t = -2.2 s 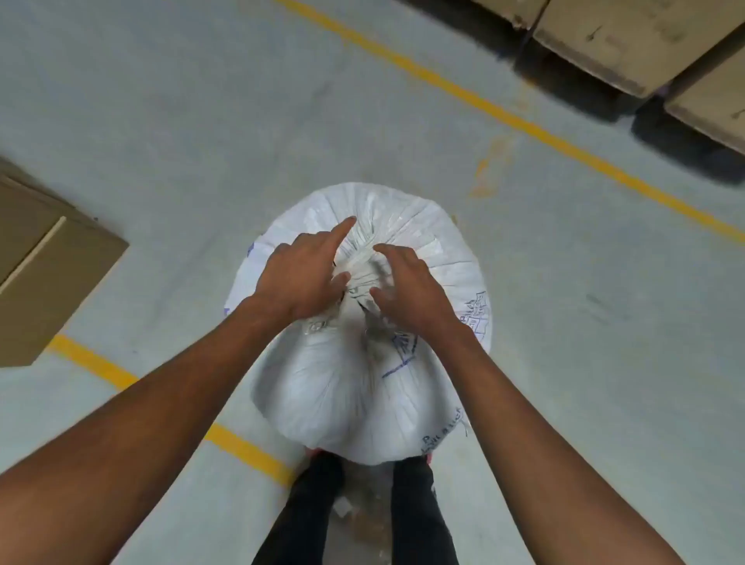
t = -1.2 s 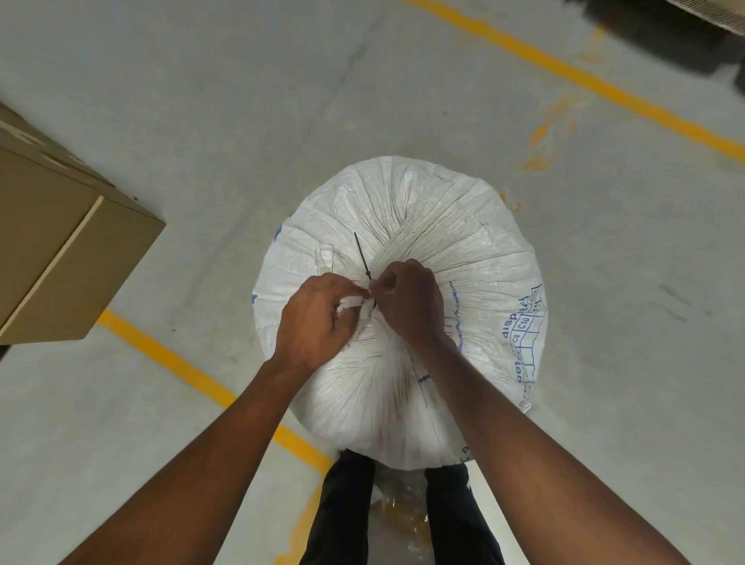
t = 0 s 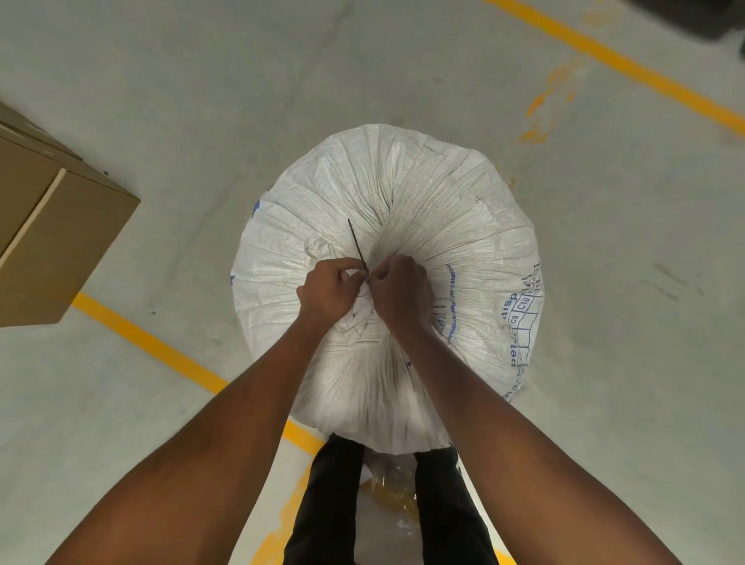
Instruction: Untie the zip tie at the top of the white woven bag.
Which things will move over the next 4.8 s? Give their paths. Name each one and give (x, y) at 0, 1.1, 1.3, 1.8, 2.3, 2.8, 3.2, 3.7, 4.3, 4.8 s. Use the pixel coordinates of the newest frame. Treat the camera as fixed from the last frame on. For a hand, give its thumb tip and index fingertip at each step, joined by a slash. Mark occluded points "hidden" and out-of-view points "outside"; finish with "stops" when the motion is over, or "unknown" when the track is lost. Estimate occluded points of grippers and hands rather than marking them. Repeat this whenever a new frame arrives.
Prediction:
white woven bag: (387, 288) (388, 281) (386, 278) (386, 276) (387, 276) (380, 274) (378, 274) (373, 272) (444, 315) (444, 315)
black zip tie: (362, 259) (376, 272) (376, 277) (376, 293) (379, 285) (414, 347) (431, 335) (479, 316) (572, 332) (641, 426)
left hand: (365, 272)/(372, 276) (365, 261)/(365, 258) (362, 261)/(364, 258) (364, 260)/(365, 264) (350, 242)/(359, 245) (383, 248)/(379, 237) (410, 273)/(411, 264) (447, 317)/(449, 314) (541, 337)/(548, 334) (629, 411)/(630, 400)
right hand: (375, 277)/(374, 279) (389, 295)/(387, 290) (389, 298)/(385, 295) (382, 283)/(385, 311) (372, 290)/(369, 327) (408, 332)/(394, 331) (429, 336)/(422, 333) (483, 308)/(470, 315) (564, 309)/(549, 298) (637, 402)/(624, 389)

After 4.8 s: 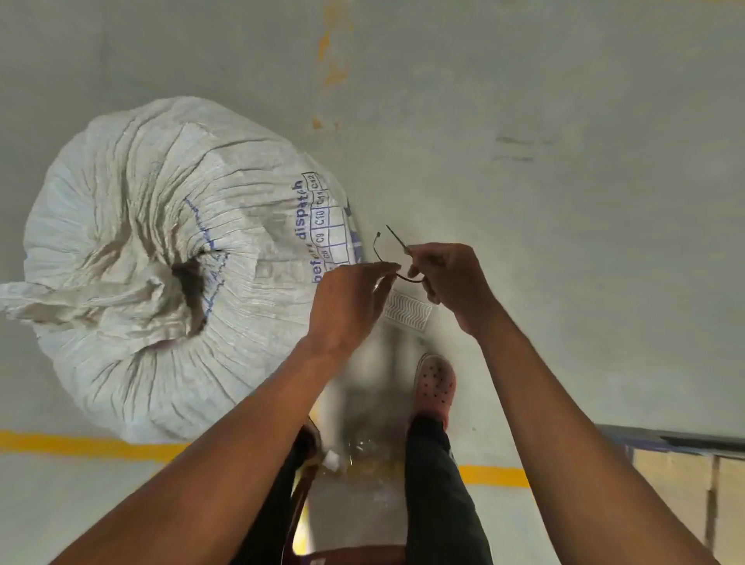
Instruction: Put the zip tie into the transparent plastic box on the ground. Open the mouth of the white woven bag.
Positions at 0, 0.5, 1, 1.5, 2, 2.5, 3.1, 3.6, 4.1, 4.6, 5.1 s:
black zip tie: (412, 280) (411, 288) (400, 303) (420, 308) (445, 299) (450, 300) (435, 320) (449, 290) (450, 271) stops
transparent plastic box: (406, 310) (406, 310) (392, 302) (410, 292) (445, 274) (444, 275) (444, 274) (445, 275) (446, 275) (433, 278) (433, 278)
left hand: (395, 271)/(398, 261) (410, 300)/(411, 296) (394, 312)/(396, 306) (413, 300)/(416, 294) (429, 285)/(435, 284) (432, 291)/(433, 290) (431, 301)/(416, 283) (431, 302)/(430, 301) (430, 297)/(429, 274) (438, 272)/(426, 242) (336, 190)/(308, 138)
right hand: (421, 260)/(408, 255) (426, 296)/(423, 296) (415, 298)/(410, 301) (438, 302)/(435, 302) (451, 297)/(452, 298) (447, 303)/(452, 294) (450, 305)/(450, 285) (449, 310)/(447, 292) (447, 306)/(450, 286) (451, 272)/(467, 251) (368, 171)/(374, 130)

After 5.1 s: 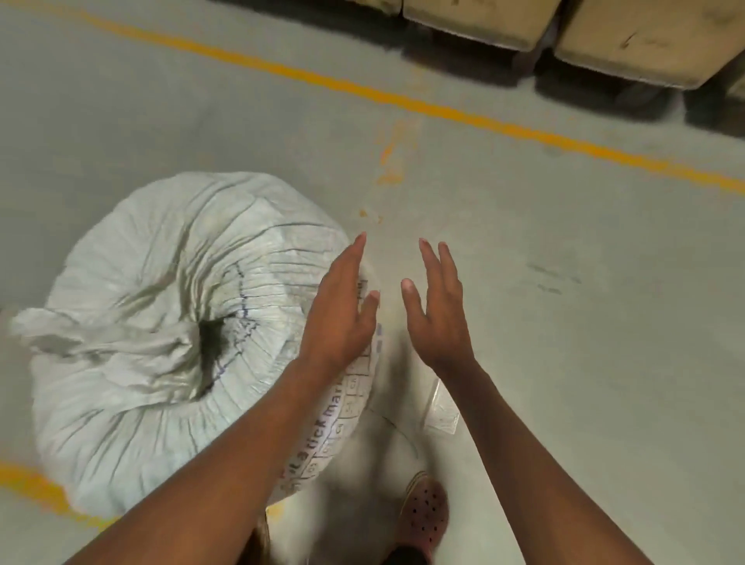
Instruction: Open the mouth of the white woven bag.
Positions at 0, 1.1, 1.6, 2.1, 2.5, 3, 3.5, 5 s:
white woven bag: (200, 344) (107, 340) (96, 332) (90, 326) (103, 332) (106, 332) (96, 329) (88, 326)
left hand: (374, 288)/(361, 236) (76, 312)/(86, 293) (90, 210)/(94, 221) (108, 236)/(100, 221) (94, 223)/(121, 226) (107, 216)/(101, 208) (94, 203)/(104, 197) (62, 217)/(43, 251)
right hand: (410, 278)/(424, 243) (158, 299)/(164, 304) (128, 228)/(142, 191) (161, 231)/(120, 215) (162, 237)/(155, 240) (170, 284)/(141, 294) (206, 243)/(187, 273) (243, 295)/(231, 302)

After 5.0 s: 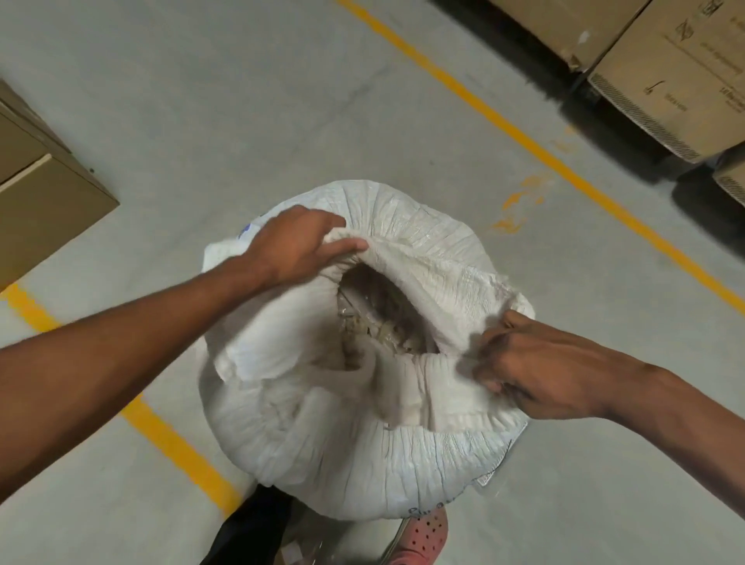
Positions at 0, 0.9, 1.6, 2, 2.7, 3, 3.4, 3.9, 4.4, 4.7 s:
white woven bag: (363, 347) (361, 347) (375, 354) (365, 362) (363, 345) (363, 352) (350, 357) (352, 357) (357, 364) (350, 359)
left hand: (369, 241)/(323, 252) (366, 289)/(384, 288) (328, 369)/(330, 310) (289, 324)/(250, 326) (267, 344)/(277, 277) (306, 310)/(309, 261) (286, 336)/(278, 321) (315, 287)/(329, 240) (277, 332)/(293, 242) (292, 303)/(306, 232)
right hand: (518, 385)/(507, 388) (412, 349)/(397, 349) (462, 418)/(414, 411) (430, 316)/(409, 295) (426, 320)/(415, 215) (424, 332)/(411, 224) (385, 336)/(383, 312) (398, 433)/(382, 384) (430, 478)/(396, 432) (418, 472)/(388, 424)

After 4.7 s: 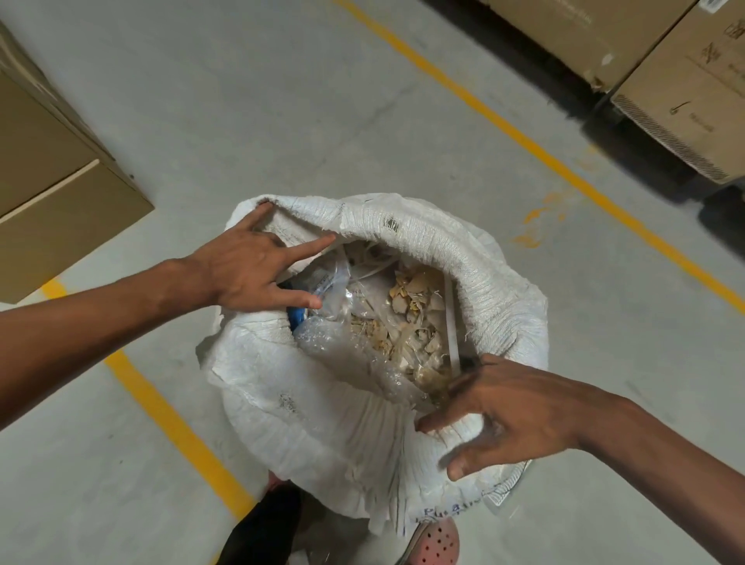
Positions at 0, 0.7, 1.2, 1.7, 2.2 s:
white woven bag: (376, 352) (372, 345) (365, 339) (364, 339) (365, 346)
left hand: (321, 297)/(336, 232) (340, 291)/(348, 233) (371, 237)/(395, 223) (364, 251)/(349, 267) (345, 300)/(310, 299)
right hand: (442, 462)/(411, 418) (404, 402)/(389, 392) (370, 398)/(352, 403) (366, 436)/(346, 421) (377, 419)/(360, 409)

